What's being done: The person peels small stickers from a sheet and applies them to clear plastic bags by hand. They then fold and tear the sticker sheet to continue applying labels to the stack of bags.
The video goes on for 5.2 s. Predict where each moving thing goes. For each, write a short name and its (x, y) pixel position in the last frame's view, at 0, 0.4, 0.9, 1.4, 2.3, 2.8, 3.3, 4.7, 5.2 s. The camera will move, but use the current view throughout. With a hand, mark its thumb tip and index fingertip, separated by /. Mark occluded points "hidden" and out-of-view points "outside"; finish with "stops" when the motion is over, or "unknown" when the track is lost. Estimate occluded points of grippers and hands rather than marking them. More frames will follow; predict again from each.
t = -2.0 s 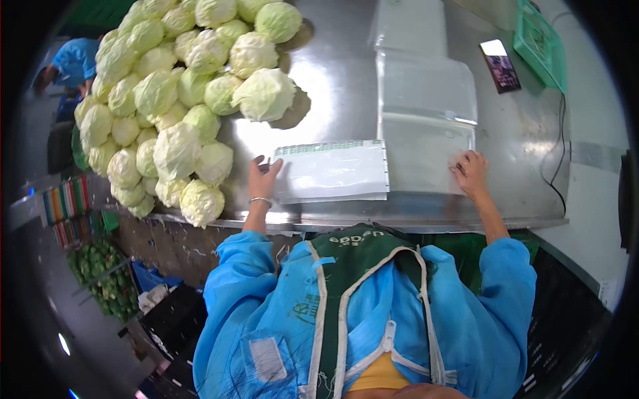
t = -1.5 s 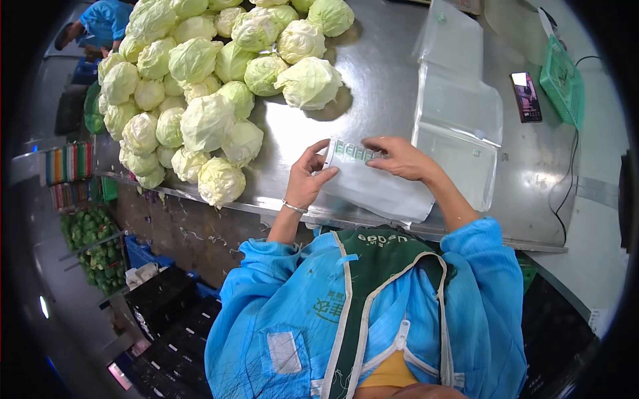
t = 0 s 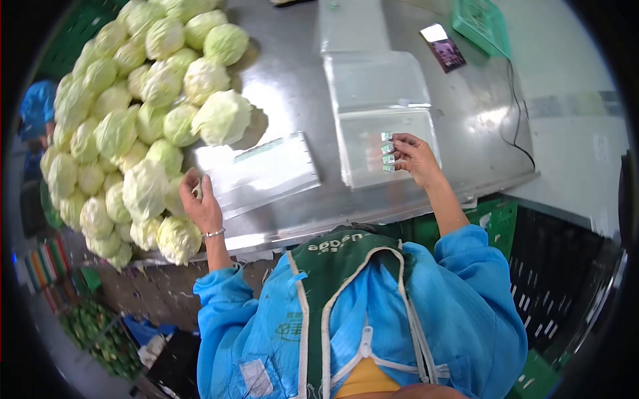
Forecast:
clear plastic bag: (384, 148) (384, 148) (390, 145) (394, 145) (384, 80) (384, 80) (384, 80) hidden hidden
left hand: (206, 177)/(195, 172) (369, 167)/(372, 153) (362, 162)/(366, 150) (365, 145)/(360, 146) (364, 160)/(361, 155) (368, 159)/(363, 160) (367, 160)/(362, 154) (329, 93)/(320, 87) (362, 165)/(360, 157)
right hand: (397, 142)/(392, 139) (437, 149)/(431, 146) (448, 161)/(442, 154) (452, 166)/(444, 159) (442, 122)/(432, 118) (452, 139)/(444, 134) (452, 148)/(444, 143) (423, 117)/(422, 110) (448, 109)/(446, 101)

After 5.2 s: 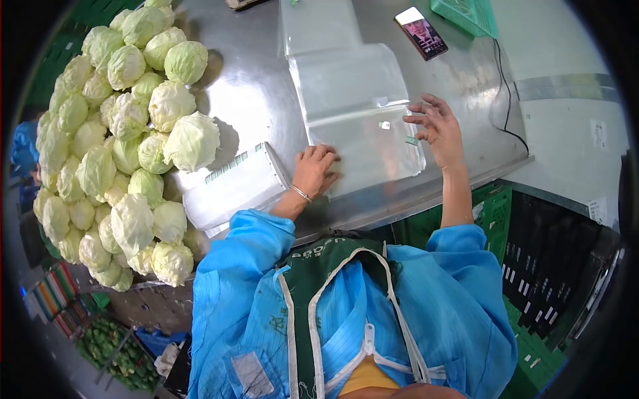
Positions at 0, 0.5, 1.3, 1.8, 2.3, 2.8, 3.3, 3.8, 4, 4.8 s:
white sticker sheet: (235, 187) (235, 187) (235, 187) (235, 187) (250, 201) (256, 205) (253, 214) (246, 223) (243, 211) (253, 168)
clear plastic bag: (365, 150) (367, 143) (349, 84) hidden hidden hidden hidden hidden hidden hidden
clear plastic bag: hidden hidden (368, 147) (347, 80) stops
left hand: (338, 173)/(335, 165) (319, 126)/(315, 130) (338, 143)/(331, 140) (202, 157)/(201, 153) (203, 198)/(192, 186) (231, 201)/(227, 194) (236, 192)/(233, 186) (234, 183)/(237, 184) (221, 185)/(222, 182) (339, 175)/(340, 170)
right hand: (426, 110)/(423, 98) (442, 128)/(433, 118) (434, 108)/(428, 102) (313, 156)/(310, 166) (296, 182)/(303, 182) (293, 167)/(283, 146) (250, 180)/(242, 176) (262, 195)/(244, 188) (273, 202)/(261, 190) (401, 134)/(407, 118)

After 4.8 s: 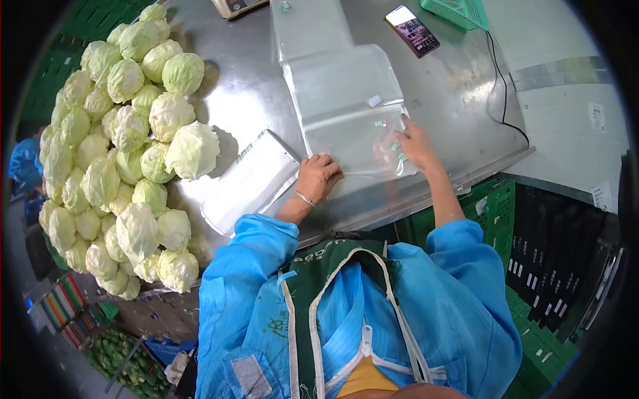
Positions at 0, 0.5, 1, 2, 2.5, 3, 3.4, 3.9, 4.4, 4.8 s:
clear plastic bag: (359, 148) (359, 148) (349, 91) (343, 84) (343, 84) hidden hidden hidden hidden hidden
clear plastic bag: hidden hidden (359, 152) (361, 150) (361, 148) (346, 85) (342, 85) hidden hidden hidden
clear plastic bag: hidden hidden hidden hidden hidden hidden hidden (360, 152) (364, 149) (340, 84)
left hand: (338, 177)/(338, 172) (342, 166)/(341, 152) (309, 97)/(310, 100) (339, 165)/(337, 159) (338, 163)/(337, 157) (278, 83)/(282, 85) (338, 180)/(338, 164) (274, 95)/(267, 91) (336, 168)/(334, 159) (330, 139)/(323, 122)
right hand: (397, 133)/(402, 116) (434, 140)/(420, 126) (418, 137)/(404, 126) (433, 151)/(422, 139) (435, 152)/(419, 139) (412, 142)/(402, 130) (385, 131)/(389, 111) (397, 126)/(397, 111) (411, 114)/(416, 98) (394, 108)/(397, 94)

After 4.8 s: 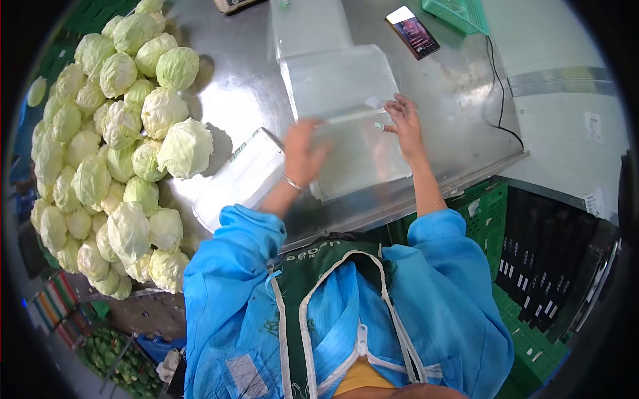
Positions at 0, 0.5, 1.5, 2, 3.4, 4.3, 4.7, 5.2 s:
white sticker sheet: (241, 180) (241, 180) (241, 180) (236, 203) (254, 218) (257, 220) stops
left hand: (327, 140)/(321, 123) (336, 179)/(335, 170) (228, 154)/(224, 150) (230, 185)/(214, 166) (253, 202)/(249, 194) (260, 198)/(256, 195) (261, 195)/(258, 192) (265, 194)/(262, 192)
right hand: (392, 110)/(396, 96) (407, 109)/(407, 95) (325, 143)/(322, 151) (290, 183)/(296, 181) (299, 175)/(303, 175) (310, 183)/(303, 163) (305, 174)/(286, 163) (309, 168)/(291, 161)

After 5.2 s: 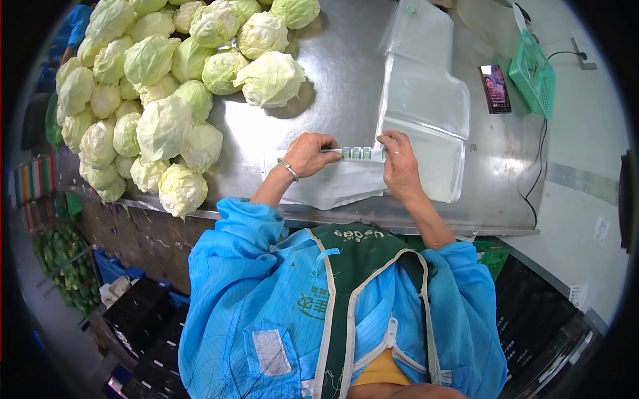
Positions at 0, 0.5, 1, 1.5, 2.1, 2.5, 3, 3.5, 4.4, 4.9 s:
white sticker sheet: (332, 179) (326, 183) (332, 176) (336, 180) (338, 188) (336, 185) (341, 183) (348, 184) (354, 194) (297, 153)
left hand: (339, 157)/(334, 154) (332, 158)/(328, 156) (344, 157)/(341, 152) (353, 160)/(349, 153) (359, 160)/(349, 159) (353, 151)/(345, 155) (364, 158)/(354, 154) (368, 161)/(360, 159) (378, 166)/(358, 166) (344, 146)/(346, 127)
right hand: (390, 153)/(382, 139) (380, 152)/(376, 139) (376, 154)/(372, 133) (375, 160)/(366, 151) (374, 161)/(372, 154) (381, 168)/(376, 158) (377, 157)/(372, 123) (427, 118)/(420, 101) (415, 140)/(416, 111) (486, 156)/(493, 149)

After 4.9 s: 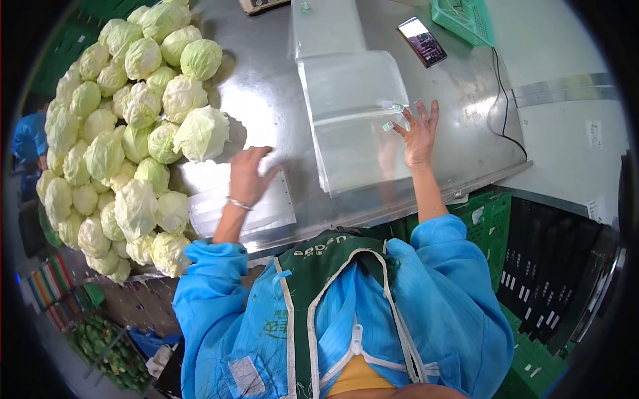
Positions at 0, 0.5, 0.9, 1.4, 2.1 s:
clear plastic bag: (364, 153) (364, 153) (375, 141) (356, 83) (356, 83)
left hand: (278, 169)/(271, 151) (341, 167)/(338, 159) (346, 128)/(342, 126) (339, 154)/(336, 132) (338, 154)/(336, 141)
right hand: (424, 115)/(434, 103) (398, 126)/(420, 106) (462, 139)/(468, 118) (404, 118)/(420, 105) (437, 131)/(448, 117)

